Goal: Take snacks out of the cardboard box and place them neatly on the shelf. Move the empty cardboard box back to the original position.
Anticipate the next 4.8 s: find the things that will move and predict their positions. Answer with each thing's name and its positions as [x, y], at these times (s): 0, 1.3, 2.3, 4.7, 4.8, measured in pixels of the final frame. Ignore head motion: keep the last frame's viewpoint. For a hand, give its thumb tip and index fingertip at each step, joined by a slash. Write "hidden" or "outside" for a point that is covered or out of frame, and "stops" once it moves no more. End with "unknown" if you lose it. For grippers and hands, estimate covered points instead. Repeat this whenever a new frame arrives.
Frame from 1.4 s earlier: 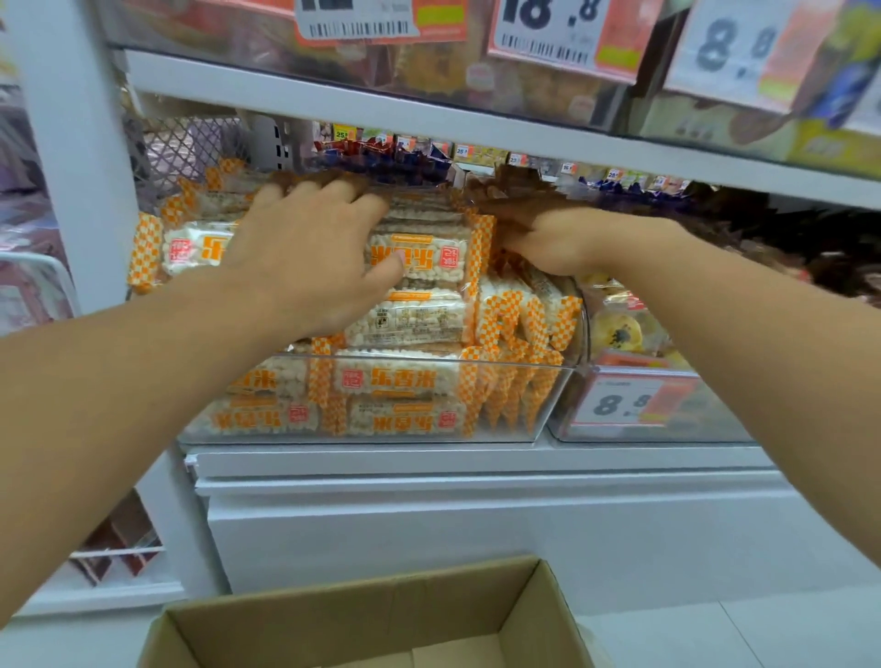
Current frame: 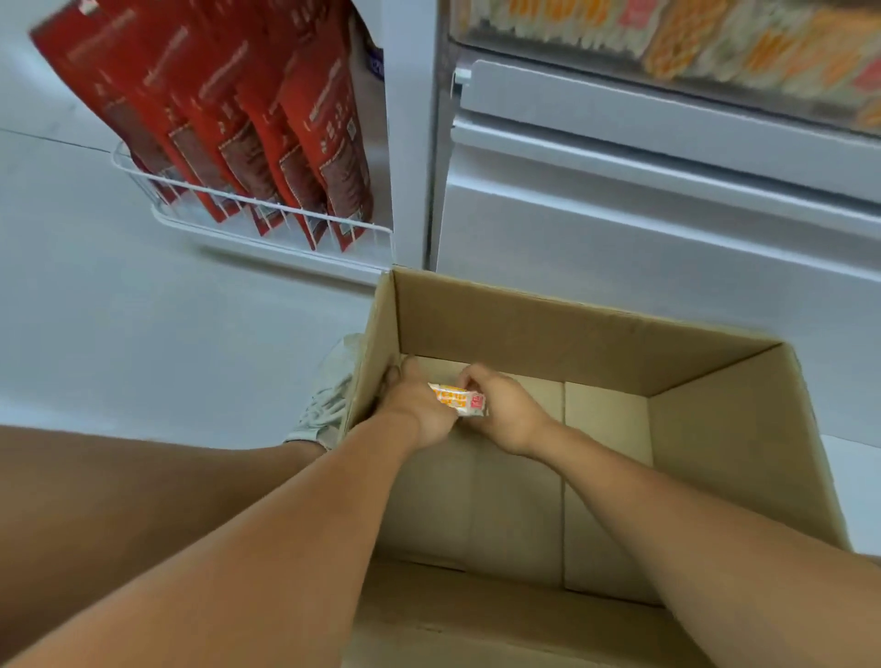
open brown cardboard box: [564, 475] [564, 475] [564, 475] [535, 503] [529, 478]
orange and white rice snack packet: [456, 401] outside outside hidden hidden
left hand: [456, 408]/[413, 358] outside outside unknown
right hand: [470, 419]/[461, 395] outside outside outside outside

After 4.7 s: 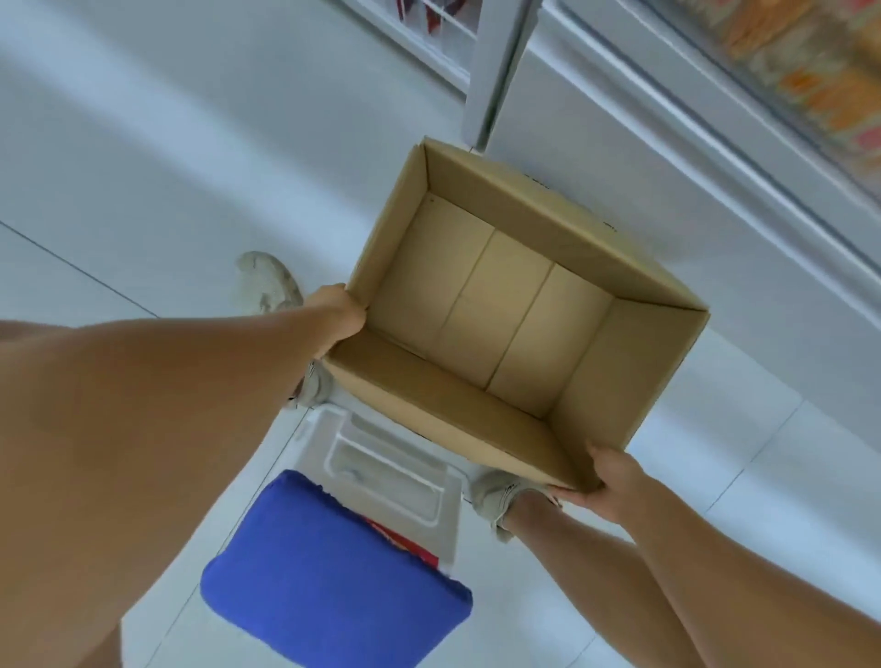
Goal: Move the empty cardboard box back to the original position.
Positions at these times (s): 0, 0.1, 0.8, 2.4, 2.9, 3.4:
open brown cardboard box: [507, 317] [501, 301] outside hidden outside outside
right hand: [582, 443]/[583, 446] [592, 457]/[594, 448] outside unknown

